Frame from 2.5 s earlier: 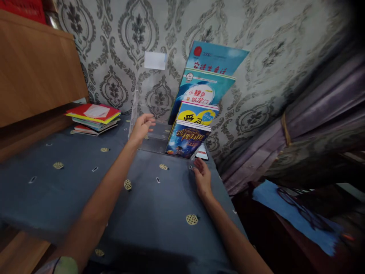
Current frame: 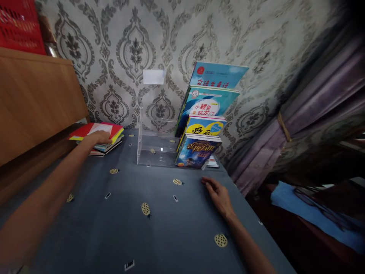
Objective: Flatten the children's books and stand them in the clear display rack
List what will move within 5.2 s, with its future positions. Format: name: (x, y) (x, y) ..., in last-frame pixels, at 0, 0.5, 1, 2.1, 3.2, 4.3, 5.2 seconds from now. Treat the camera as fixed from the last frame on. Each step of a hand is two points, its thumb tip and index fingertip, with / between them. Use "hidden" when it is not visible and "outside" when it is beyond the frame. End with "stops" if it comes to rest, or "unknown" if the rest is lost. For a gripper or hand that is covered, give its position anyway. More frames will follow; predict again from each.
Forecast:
red children's picture book: (98, 131) (99, 132) (99, 136) (100, 180) (154, 203) (190, 220) (180, 220)
left hand: (112, 141)/(107, 139) (102, 146)/(106, 144) (90, 146)/(98, 139) (88, 165)/(89, 157) (136, 186)/(125, 181) (165, 185)/(167, 178) (168, 187)/(169, 178)
right hand: (206, 183)/(201, 178) (205, 183)/(199, 180) (205, 183)/(199, 180) (203, 185)/(196, 183) (195, 192)/(186, 188) (186, 207)/(184, 196) (174, 195)/(169, 185)

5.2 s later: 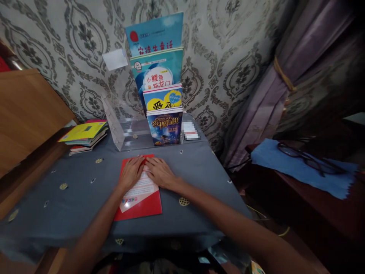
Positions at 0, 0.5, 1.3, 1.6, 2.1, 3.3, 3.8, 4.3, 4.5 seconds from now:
red children's picture book: (139, 187) (139, 184) (137, 185) (136, 185) (136, 185) (136, 205) (128, 190) (140, 160) (141, 167)
left hand: (142, 165)/(145, 157) (128, 168)/(132, 161) (126, 169)/(131, 161) (125, 169)/(131, 161) (126, 168)/(131, 161) (128, 182)/(134, 173) (114, 172)/(129, 178) (118, 159)/(133, 161) (123, 157)/(134, 159)
right hand: (146, 170)/(144, 163) (147, 165)/(146, 156) (152, 180)/(149, 170) (150, 217)/(147, 198) (151, 221)/(149, 200) (149, 234)/(139, 227) (142, 197)/(138, 197) (154, 143)/(151, 142) (151, 140)/(149, 141)

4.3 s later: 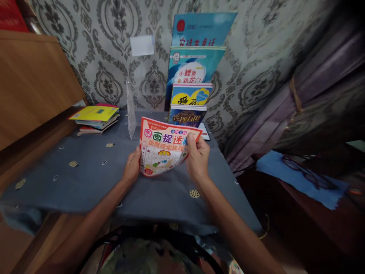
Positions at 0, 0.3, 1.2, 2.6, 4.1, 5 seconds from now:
red children's picture book: (164, 149) (161, 156) (148, 168) (145, 167) (145, 166) (147, 162)
left hand: (140, 145)/(151, 149) (145, 144)/(152, 148) (149, 147)/(155, 146) (169, 161)/(171, 157) (163, 155)/(168, 150) (159, 151)/(163, 148)
right hand: (188, 134)/(180, 134) (179, 132)/(173, 133) (173, 154)/(169, 150) (176, 150)/(172, 146) (170, 149)/(166, 144) (168, 152)/(162, 145)

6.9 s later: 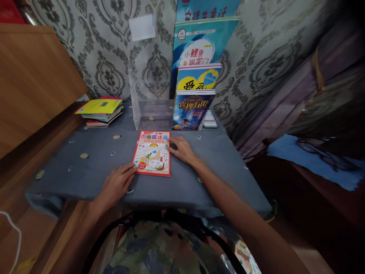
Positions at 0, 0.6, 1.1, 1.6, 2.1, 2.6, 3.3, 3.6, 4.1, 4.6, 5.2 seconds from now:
red children's picture book: (153, 153) (153, 152) (152, 152) (143, 152) (142, 151) (143, 151) (143, 151) (143, 153) (149, 153) stops
left hand: (133, 174)/(139, 169) (145, 149)/(144, 146) (173, 147)/(161, 139) (161, 156)/(161, 152) (164, 149)/(159, 152) (163, 148)/(159, 152) (164, 154)/(161, 153) (141, 156)/(141, 149) (150, 166)/(146, 157) (154, 176)/(156, 165) (153, 170)/(157, 167)
right hand: (167, 147)/(166, 141) (168, 146)/(166, 141) (173, 141)/(168, 138) (175, 140)/(169, 136) (177, 136)/(172, 133) (178, 135)/(173, 131) (171, 143)/(167, 143) (170, 148)/(168, 149) (168, 142)/(166, 143) (167, 136)/(165, 135) (169, 156)/(160, 155)

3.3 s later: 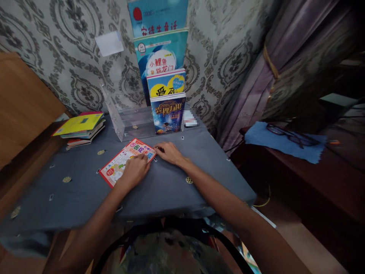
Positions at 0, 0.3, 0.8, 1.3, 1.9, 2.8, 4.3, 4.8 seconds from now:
left hand: (149, 162)/(147, 161) (127, 169)/(127, 161) (137, 177)/(132, 168) (142, 187)/(143, 175) (139, 181)/(144, 177) (146, 174)/(149, 170) (123, 157)/(121, 150) (122, 153)/(122, 150)
right hand: (155, 149)/(152, 150) (155, 154)/(154, 156) (153, 149)/(152, 150) (152, 142)/(150, 142) (155, 163)/(146, 164) (154, 191)/(146, 188) (150, 172)/(148, 163) (153, 164)/(149, 150)

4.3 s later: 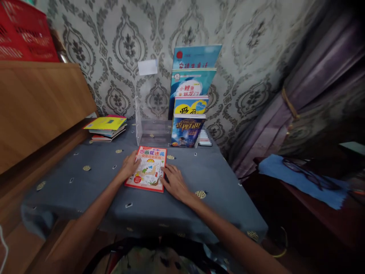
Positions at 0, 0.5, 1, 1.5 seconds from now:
red children's picture book: (148, 167) (149, 164) (154, 144) (155, 146)
left hand: (139, 159)/(138, 152) (141, 154)/(140, 152) (139, 141)/(142, 136) (140, 149)/(144, 141)
right hand: (161, 177)/(160, 169) (165, 170)/(164, 157) (171, 151)/(169, 144) (171, 154)/(168, 151)

